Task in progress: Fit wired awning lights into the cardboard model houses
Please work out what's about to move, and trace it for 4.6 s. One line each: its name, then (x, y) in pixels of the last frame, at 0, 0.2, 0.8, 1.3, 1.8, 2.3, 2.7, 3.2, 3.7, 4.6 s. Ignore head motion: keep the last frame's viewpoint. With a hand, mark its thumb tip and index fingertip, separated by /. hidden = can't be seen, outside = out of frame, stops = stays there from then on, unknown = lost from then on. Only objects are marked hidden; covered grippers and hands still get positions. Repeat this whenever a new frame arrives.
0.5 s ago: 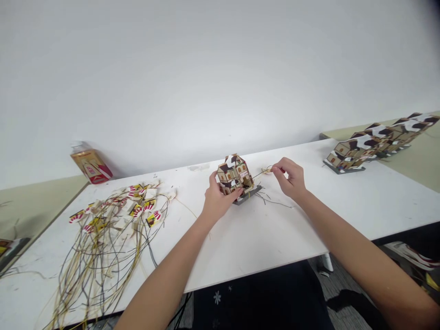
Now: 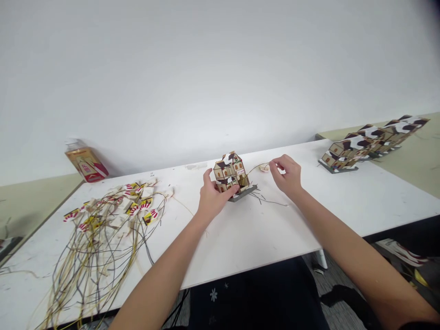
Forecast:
cardboard model house: (232, 176) (232, 176) (230, 176) (233, 176) (232, 175) (227, 173) (222, 171) (221, 169) (224, 170) (228, 172)
wired striped awning light: (264, 168) (263, 169) hidden hidden hidden hidden (243, 175) (238, 168) (239, 175) (247, 179)
left hand: (237, 186)/(213, 169) (238, 186)/(213, 169) (237, 185)/(215, 170) (240, 187)/(216, 171) (237, 184)/(214, 171) (233, 180)/(208, 169) (229, 178)/(203, 168) (227, 177)/(201, 166) (229, 178)/(204, 166) (235, 185)/(209, 167)
right hand: (272, 162)/(272, 168) (267, 169)/(265, 171) (251, 196)/(242, 187) (246, 190)/(245, 188) (243, 196)/(247, 187) (248, 190)/(252, 190) (259, 169)/(269, 173) (258, 171)/(272, 173) (252, 178)/(250, 171) (245, 186)/(249, 181)

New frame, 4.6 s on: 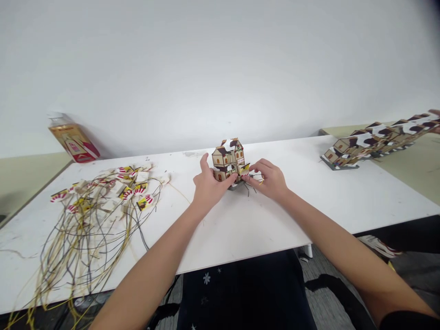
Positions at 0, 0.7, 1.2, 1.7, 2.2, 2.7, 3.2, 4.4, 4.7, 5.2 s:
left hand: (235, 175)/(208, 154) (237, 176)/(210, 154) (237, 176)/(210, 154) (238, 176)/(211, 154) (235, 174)/(209, 155) (234, 173)/(208, 155) (234, 171)/(207, 157) (236, 172)/(209, 159) (236, 172)/(210, 160) (236, 176)/(221, 162)
right hand: (245, 177)/(250, 172) (255, 170)/(250, 164) (257, 169)/(249, 164) (256, 172)/(247, 165) (253, 169)/(253, 155) (250, 172)/(260, 168) (255, 171)/(254, 170) (254, 176)/(248, 173) (252, 177)/(248, 173) (247, 176)/(248, 166)

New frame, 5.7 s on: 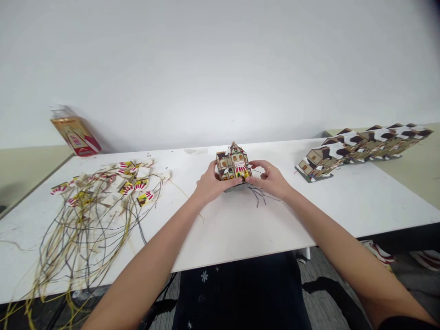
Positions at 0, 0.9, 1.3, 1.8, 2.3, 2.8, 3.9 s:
cardboard model house: (233, 166) (238, 173) (239, 172) (239, 173) (238, 174) (238, 172) (221, 159)
wired striped awning light: (241, 171) (242, 184) (243, 185) (243, 182) (242, 184) (244, 181) hidden
left hand: (242, 179)/(223, 161) (245, 187)/(229, 159) (246, 186)/(231, 158) (245, 184)/(230, 161) (244, 192)/(229, 161) (244, 190)/(229, 160) (212, 153)/(224, 158)
right hand: (246, 178)/(248, 165) (245, 185)/(245, 171) (245, 185)/(245, 170) (245, 182)/(245, 171) (244, 183)/(244, 172) (247, 179)/(245, 170) (263, 164)/(245, 170)

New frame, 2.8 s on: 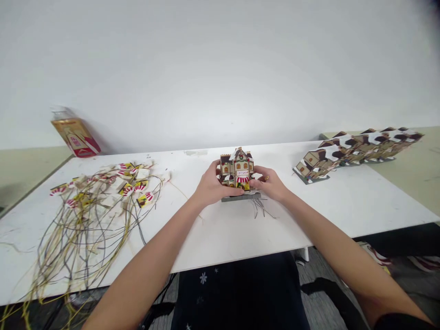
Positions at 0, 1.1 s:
cardboard model house: (236, 173) (220, 161)
left hand: (243, 191)/(228, 162) (212, 155)/(223, 160)
right hand: (246, 180)/(244, 171) (261, 166)/(244, 172)

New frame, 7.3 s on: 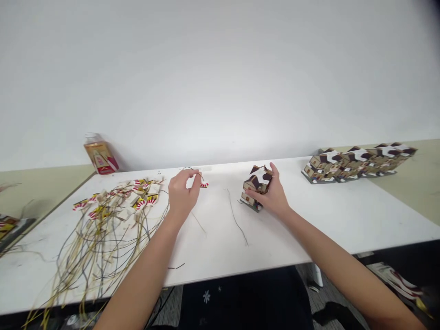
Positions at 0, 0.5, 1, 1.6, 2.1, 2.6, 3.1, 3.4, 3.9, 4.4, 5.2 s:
cardboard model house: (256, 188) (239, 190) (234, 184) (234, 184) (235, 185) (226, 182) (223, 180) (221, 178) (216, 175) (227, 182) (229, 184)
wired striped awning light: (203, 184) (222, 205) (239, 234) (238, 221) (253, 213) (256, 210) (258, 208) (260, 206) (260, 204) (254, 212) (247, 211)
left hand: (198, 174)/(198, 172) (216, 193)/(220, 190) (244, 217)/(247, 218) (236, 210)/(244, 208) (231, 200)/(215, 176) (225, 195)/(206, 176) (221, 190)/(203, 178) (218, 187)/(200, 177) (216, 187)/(197, 173) (224, 195)/(206, 174) (226, 194)/(209, 179)
right hand: (247, 193)/(271, 163) (246, 196)/(255, 168) (246, 197)/(244, 199) (264, 178)/(260, 180) (262, 183)/(262, 188) (263, 175)/(263, 179) (270, 174)/(268, 171) (270, 174)/(269, 171) (266, 180)/(266, 177) (250, 195)/(245, 195) (241, 206)/(239, 197)

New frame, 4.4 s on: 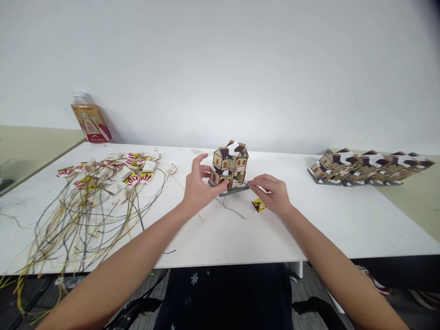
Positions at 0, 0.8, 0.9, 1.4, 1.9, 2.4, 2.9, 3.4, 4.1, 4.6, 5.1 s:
cardboard model house: (230, 169) (233, 171) (233, 171) (227, 166) (222, 163) (223, 164) (222, 163) (233, 173) (236, 175) stops
wired striped awning light: (259, 204) (252, 202) (252, 202) (252, 202) (254, 203) (255, 196) (247, 204) (246, 188) stops
left hand: (226, 182)/(208, 157) (229, 181)/(211, 162) (229, 182)/(211, 162) (223, 176)/(204, 159) (219, 173)/(200, 157) (220, 175)/(200, 157) (219, 174)/(200, 156) (228, 184)/(211, 160) (230, 190)/(217, 163) stops
right hand: (253, 186)/(248, 185) (242, 196)/(242, 186) (241, 196)/(242, 186) (244, 200)/(258, 181) (255, 213)/(256, 200) (256, 204)/(251, 189) (251, 214)/(245, 187) (247, 198)/(253, 188) (242, 198)/(257, 190) (240, 199)/(248, 196) (242, 197)/(250, 192)

